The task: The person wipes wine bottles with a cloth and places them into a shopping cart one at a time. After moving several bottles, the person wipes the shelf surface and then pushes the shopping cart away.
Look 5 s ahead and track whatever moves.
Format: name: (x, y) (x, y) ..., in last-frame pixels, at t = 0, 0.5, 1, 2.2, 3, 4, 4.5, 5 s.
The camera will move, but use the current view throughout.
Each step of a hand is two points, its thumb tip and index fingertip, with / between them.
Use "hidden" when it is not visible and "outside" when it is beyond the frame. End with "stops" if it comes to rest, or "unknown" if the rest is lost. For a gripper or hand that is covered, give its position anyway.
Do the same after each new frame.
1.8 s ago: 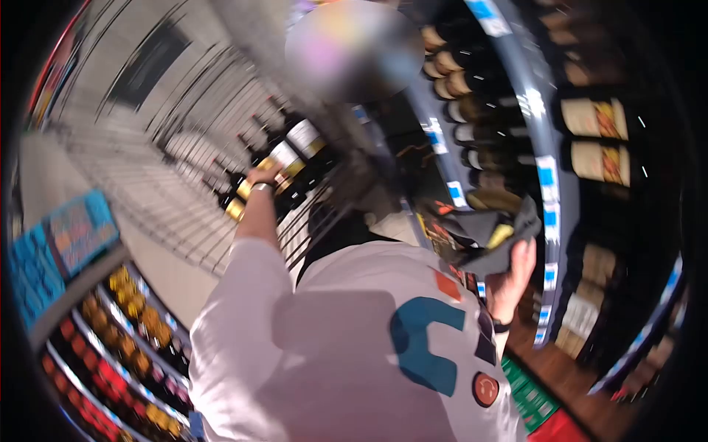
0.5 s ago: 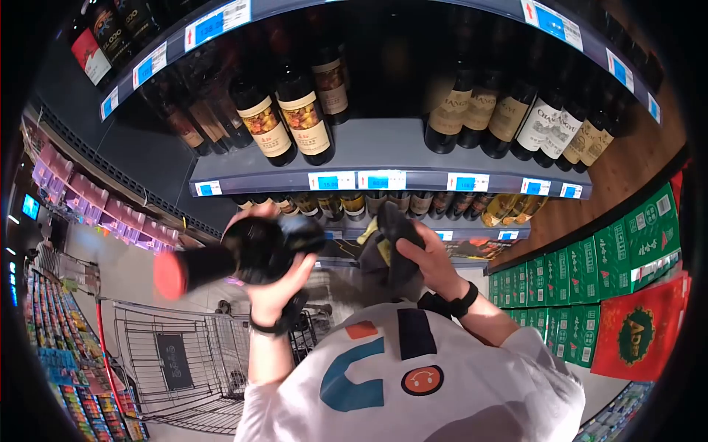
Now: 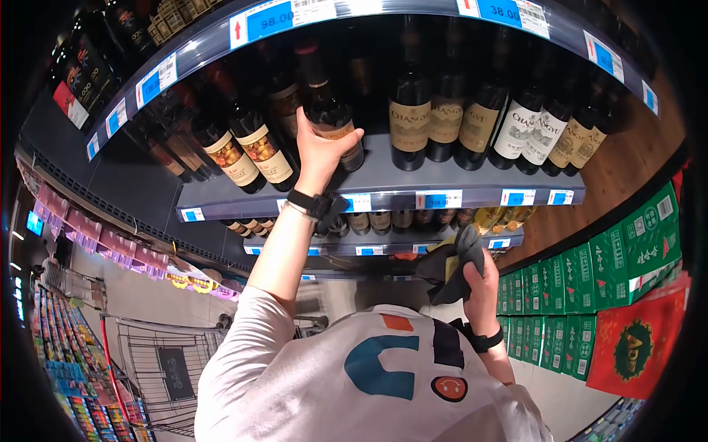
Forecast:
dark wine bottle with gold label: (332, 119) (329, 87) (328, 83) hidden hidden hidden hidden hidden
dark wine bottle with gold label: (267, 339) (267, 339) (267, 339) (267, 339) (267, 339) (267, 345) (228, 368) (200, 336)
gray and yellow cloth: (451, 266) (456, 250) (460, 249) (296, 283) (278, 303) (298, 311) (292, 316) (318, 308)
left hand: (358, 131)/(325, 107) (347, 76)/(333, 64) (359, 84)/(334, 71) (254, 391)/(255, 398) (278, 358)/(274, 375) (266, 335)/(272, 337) (209, 379)/(212, 360) (211, 362)/(198, 317)
right hand: (466, 263)/(463, 245) (469, 249)/(466, 234) (471, 249)/(469, 234) (296, 271)/(292, 259) (271, 303)/(277, 278) (302, 319)/(306, 285) (290, 314)/(290, 288) (324, 313)/(318, 279)

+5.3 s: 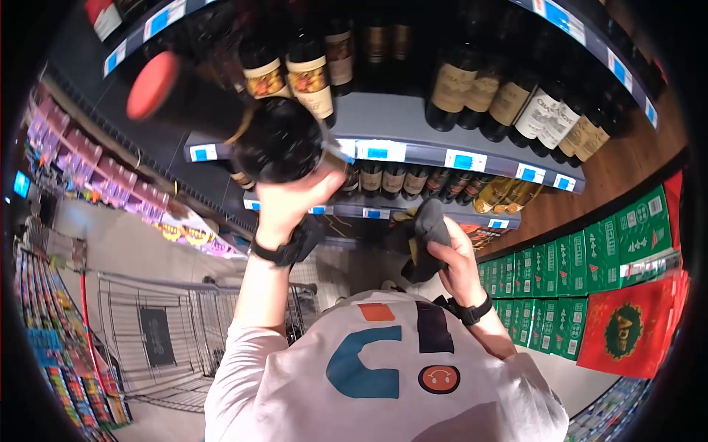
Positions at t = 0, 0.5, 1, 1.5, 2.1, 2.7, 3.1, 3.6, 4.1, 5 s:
dark wine bottle with gold label: (271, 138) (405, 69) (407, 61) (405, 58) (403, 54) hidden hidden hidden (406, 55) (406, 55)
dark wine bottle with gold label: (263, 336) (263, 336) (263, 336) (263, 336) (263, 336) (263, 336) (271, 335) (273, 334) (211, 325) (399, 72)
gray and yellow cloth: (426, 240) (494, 240) (482, 219) (478, 216) (485, 222) (358, 232) (301, 261) (333, 260) (338, 239) (474, 226)
left hand: (339, 178)/(317, 136) (425, 90)/(402, 60) (417, 76)/(411, 74) (413, 82)/(390, 59) (412, 80)/(396, 73) (241, 301)/(236, 301) (273, 327)/(277, 334) (268, 323)/(277, 328) (222, 328)/(214, 323) (417, 97)/(391, 67)
right hand: (430, 248)/(428, 215) (502, 248)/(508, 223) (491, 224)/(492, 201) (485, 222)/(487, 197) (495, 226)/(496, 203) (366, 224)/(359, 202) (303, 259)/(300, 236) (337, 260)/(338, 233) (344, 247)/(340, 219) (480, 233)/(483, 210)

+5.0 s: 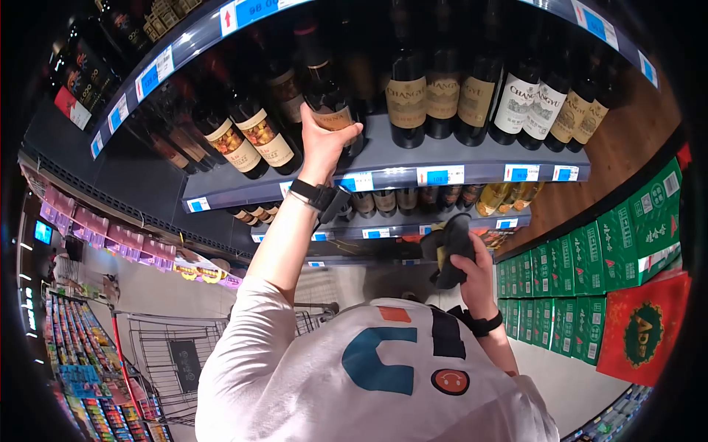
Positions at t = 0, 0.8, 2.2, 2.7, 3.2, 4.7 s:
dark wine bottle with gold label: (330, 108) (323, 84) hidden hidden (317, 97) (317, 97)
dark wine bottle with gold label: hidden hidden (286, 373) (289, 368) (199, 335) (353, 113)
gray and yellow cloth: (448, 251) (443, 234) (280, 306) (298, 298) (335, 278) (426, 266)
left hand: (361, 126)/(328, 101) (348, 106)/(334, 115) (287, 360)/(289, 383) (286, 359)/(289, 359) (220, 337)/(193, 316) (330, 195)/(285, 169)
right hand: (454, 258)/(458, 231) (451, 241)/(451, 214) (277, 306)/(276, 288) (301, 306)/(298, 278) (338, 287)/(335, 261) (429, 271)/(427, 244)

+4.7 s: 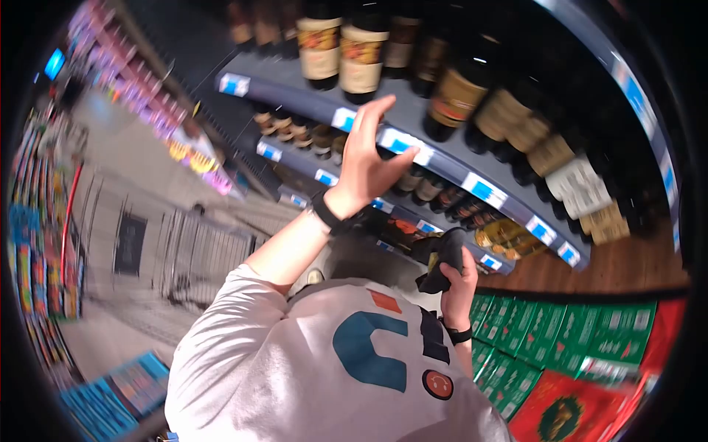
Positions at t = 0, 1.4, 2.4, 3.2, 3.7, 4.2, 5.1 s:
dark wine bottle with gold label: hidden (234, 307) (389, 55) (411, 64) (409, 70) stops
gray and yellow cloth: (442, 261) (314, 236) (449, 278) (462, 278) (465, 270) (456, 235) (423, 276)
metal shopping cart with red handle: (160, 252) (160, 252) (160, 252) (160, 252) (160, 252) (160, 252) (163, 278)
left hand: (415, 149)/(391, 98) (229, 296)/(231, 298) (431, 99)/(391, 49) (437, 84)/(411, 51) (427, 111)/(402, 69) (454, 235)/(460, 200) (255, 310)/(240, 311)
right hand: (443, 266)/(452, 242) (314, 247)/(321, 221) (449, 291)/(462, 264) (460, 287)/(475, 266) (465, 282)/(481, 261) (460, 260)/(475, 224) (438, 264)/(440, 272)

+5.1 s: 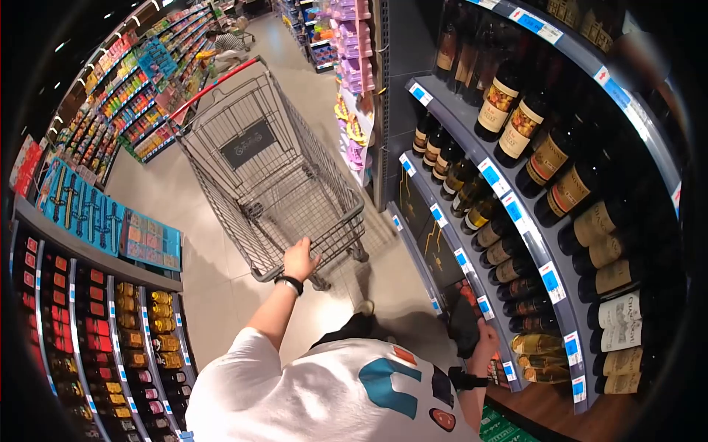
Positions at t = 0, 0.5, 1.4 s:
metal shopping cart with red handle: (271, 177) (261, 194) (262, 210)
left hand: (320, 256)/(308, 246) (314, 280)/(307, 276) (320, 314)/(313, 311)
right hand: (482, 323)/(479, 331) (438, 400)/(439, 394) (394, 395)/(399, 396)

